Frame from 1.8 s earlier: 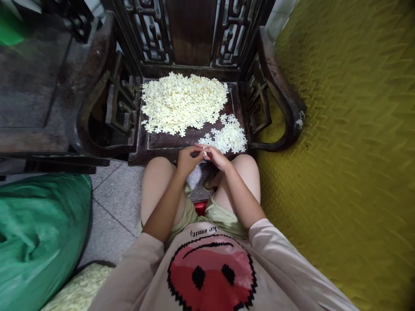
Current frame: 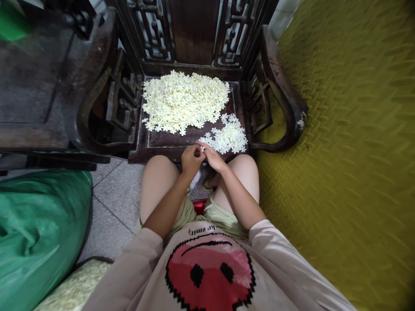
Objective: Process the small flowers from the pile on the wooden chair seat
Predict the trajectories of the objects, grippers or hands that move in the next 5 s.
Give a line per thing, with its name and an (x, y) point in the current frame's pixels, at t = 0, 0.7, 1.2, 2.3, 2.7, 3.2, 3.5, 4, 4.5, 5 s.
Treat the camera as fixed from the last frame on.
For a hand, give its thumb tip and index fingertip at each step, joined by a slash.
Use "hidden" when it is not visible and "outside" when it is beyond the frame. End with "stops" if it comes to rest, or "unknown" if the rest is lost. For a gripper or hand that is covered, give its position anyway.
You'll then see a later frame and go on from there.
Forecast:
right hand: (202, 148)/(195, 141) (202, 151)/(196, 141) (202, 150)/(198, 137) (201, 153)/(198, 139) (199, 151)/(199, 137) (201, 148)/(196, 141) (201, 146)/(196, 141) (202, 145)/(203, 144) (201, 145)/(204, 150) (199, 146)/(199, 153)

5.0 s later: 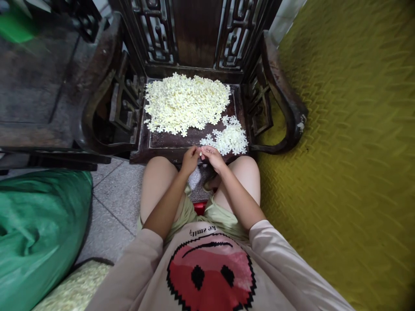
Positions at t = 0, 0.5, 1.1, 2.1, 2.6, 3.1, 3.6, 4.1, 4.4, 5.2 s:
small cream flower: (200, 154) (157, 147) stops
small layered cream flower: hidden hidden (183, 139) (204, 158) stops
left hand: (201, 148)/(200, 156) (167, 153)/(169, 152) (181, 151)/(183, 150) (203, 161)/(202, 159) (202, 159)/(201, 157) (202, 159)/(201, 158) (205, 161)/(202, 158) (206, 159)/(203, 157) (203, 155)/(204, 159) (202, 155)/(202, 155)
right hand: (201, 147)/(200, 154) (190, 145)/(188, 143) (183, 141)/(184, 141) (207, 162)/(204, 160) (203, 159)/(201, 160) stops

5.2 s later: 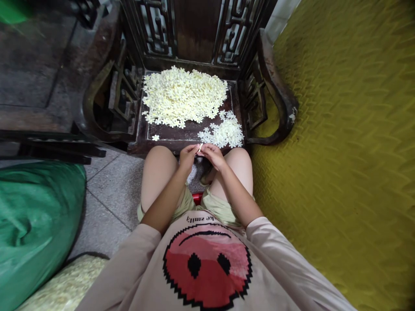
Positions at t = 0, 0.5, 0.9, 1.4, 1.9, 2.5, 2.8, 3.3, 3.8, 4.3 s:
small layered cream flower: (200, 149) (200, 149) (201, 147) (202, 147) (202, 147) (208, 145) (205, 144) (199, 147) stops
left hand: (200, 146)/(200, 146) (199, 147)/(198, 150) (203, 148)/(200, 148) (201, 151)/(202, 146) (199, 150)/(201, 148) (189, 143)/(191, 143) (184, 144)/(186, 143) (197, 144)/(197, 143) (200, 145)/(198, 142) (201, 145)/(199, 141)
right hand: (202, 148)/(202, 149) (201, 149)/(201, 150) (203, 149)/(202, 149) (204, 149)/(203, 149) (203, 149)/(203, 150) (210, 143)/(210, 146) (206, 144)/(207, 146) (198, 147)/(200, 149) (201, 146)/(200, 147) (202, 145)/(202, 149)

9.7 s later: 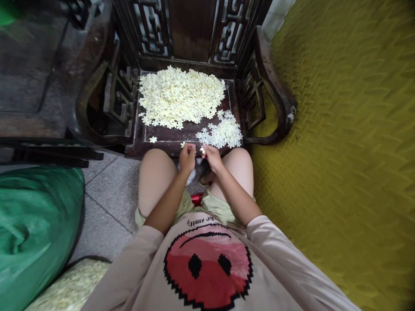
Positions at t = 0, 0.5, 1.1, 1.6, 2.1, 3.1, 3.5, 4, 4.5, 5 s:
left hand: (194, 147)/(195, 148) (194, 150)/(196, 150) (193, 148)/(195, 149) (192, 147)/(195, 147) (194, 147)/(197, 148) (199, 148)/(197, 148) (200, 149)/(198, 148) (200, 151)/(199, 147) (201, 152)/(202, 155) (195, 145)/(196, 155)
right hand: (204, 143)/(203, 151) (202, 143)/(203, 151) (203, 143)/(201, 149) (198, 146)/(198, 150) (200, 145)/(200, 151) (200, 148)/(202, 147) (200, 146)/(201, 148) (201, 146)/(202, 151) (201, 144)/(204, 153) (197, 149)/(198, 152)

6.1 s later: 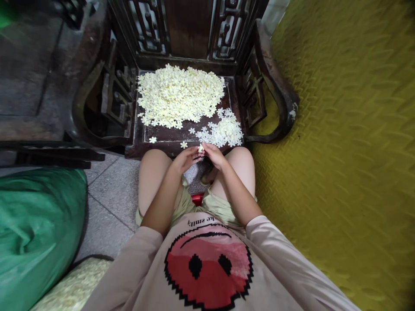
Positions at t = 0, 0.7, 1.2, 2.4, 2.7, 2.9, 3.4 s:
left hand: (198, 147)/(199, 150) (196, 145)/(196, 147) (189, 141)/(190, 145) (197, 147)/(198, 147) (197, 146)/(198, 151) (195, 144)/(193, 149) (196, 146)/(193, 147)
right hand: (203, 142)/(201, 150) (198, 148)/(198, 145) (201, 147)/(201, 146) (198, 149)/(198, 148) (197, 149)/(199, 152) (200, 147)/(201, 151) (201, 153)/(200, 150)

